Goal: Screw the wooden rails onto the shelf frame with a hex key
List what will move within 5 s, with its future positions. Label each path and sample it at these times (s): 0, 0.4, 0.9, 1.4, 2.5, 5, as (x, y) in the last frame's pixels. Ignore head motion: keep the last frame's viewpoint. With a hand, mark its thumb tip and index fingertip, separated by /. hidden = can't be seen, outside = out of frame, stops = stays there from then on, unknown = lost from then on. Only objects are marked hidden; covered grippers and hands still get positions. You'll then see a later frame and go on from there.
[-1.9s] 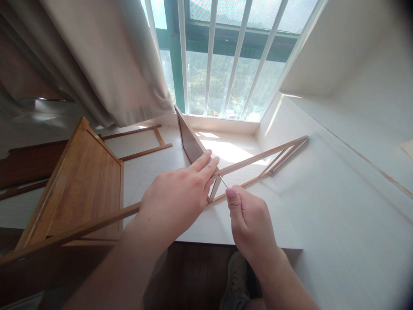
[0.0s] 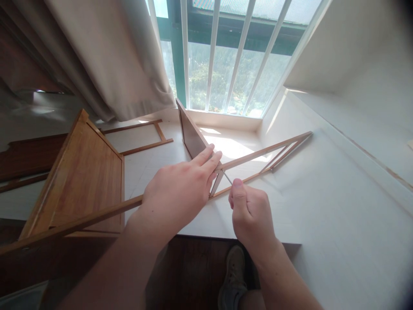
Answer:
wooden shelf frame with panels: (214, 169) (215, 168) (214, 168) (215, 169) (215, 169) (198, 157)

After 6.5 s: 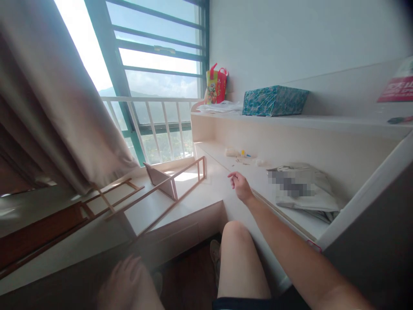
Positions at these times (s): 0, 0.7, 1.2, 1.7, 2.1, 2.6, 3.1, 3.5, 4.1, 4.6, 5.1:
wooden shelf frame with panels: (165, 181) (165, 181) (165, 181) (165, 181) (165, 181) (165, 181) (167, 192) (168, 191) (168, 189) (168, 188) (169, 185)
metal hex key: (232, 178) hidden hidden hidden hidden (218, 166) hidden hidden hidden hidden hidden
small metal screw: hidden hidden hidden hidden (236, 161) (220, 165) hidden hidden hidden hidden (182, 201)
left hand: (135, 269)/(139, 258) (128, 275)/(131, 263) (129, 274)/(132, 263) (132, 270)/(136, 262) (163, 219)/(167, 221) (173, 202)/(170, 198) (176, 205)/(172, 199) (176, 204)/(175, 199) (176, 198)/(174, 198) stops
right hand: (233, 176)/(229, 178) (233, 167)/(235, 167) (232, 166)/(235, 167) (234, 167)/(236, 167) (236, 167)/(239, 167) (216, 164)/(217, 166) (179, 190)/(179, 194) (179, 193)/(179, 197) (179, 193)/(178, 196) (180, 193)/(180, 197) (182, 200)/(182, 202)

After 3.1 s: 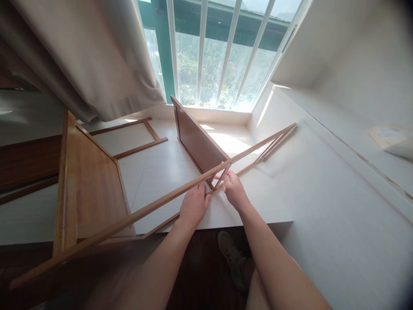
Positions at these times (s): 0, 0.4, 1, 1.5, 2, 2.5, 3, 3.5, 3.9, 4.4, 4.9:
wooden shelf frame with panels: (203, 175) (204, 174) (207, 170) (210, 167) (214, 163) stops
left hand: (209, 195)/(205, 180) (210, 193)/(209, 182) (213, 185)/(209, 180) (214, 179)/(208, 177) stops
right hand: (223, 174)/(220, 178) (221, 178)/(217, 182) (220, 177)/(216, 181) (221, 178)/(219, 183) (222, 190)/(222, 193) (218, 191)/(217, 193) (217, 192)/(215, 193) (217, 193)/(214, 194) (216, 195)/(215, 194) (218, 191)/(216, 192) (218, 192)/(216, 192)

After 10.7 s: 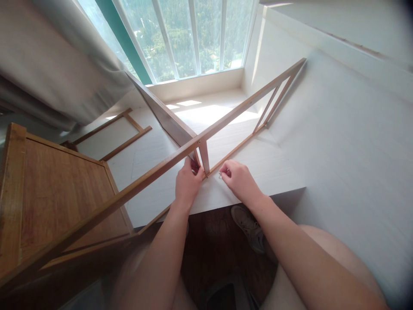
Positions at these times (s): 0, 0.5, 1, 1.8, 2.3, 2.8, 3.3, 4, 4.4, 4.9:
wooden shelf frame with panels: (187, 147) (187, 148) (187, 148) (187, 149) (186, 149) (186, 154) (186, 171) stops
metal hex key: (221, 176) (214, 181) (214, 182) (213, 183) (213, 184) (212, 194) (211, 215) (211, 214) (212, 214) (210, 217)
small metal screw: (208, 176) (208, 177) (208, 178) (208, 178) (208, 178) (208, 187) (209, 207) (208, 207) (207, 209) (206, 211)
left hand: (204, 167)/(198, 168) (204, 167)/(199, 168) (203, 167)/(199, 168) (203, 168)/(199, 169) (203, 168)/(199, 169) (203, 177)/(199, 176) (204, 193)/(200, 193) stops
right hand: (224, 174)/(222, 175) (218, 185)/(222, 187) (217, 185)/(221, 189) (218, 187)/(222, 190) (216, 188)/(221, 190) (215, 198)/(219, 202) (211, 221)/(213, 222) (215, 215)/(215, 223) (214, 218)/(217, 224) (214, 220)/(217, 230)

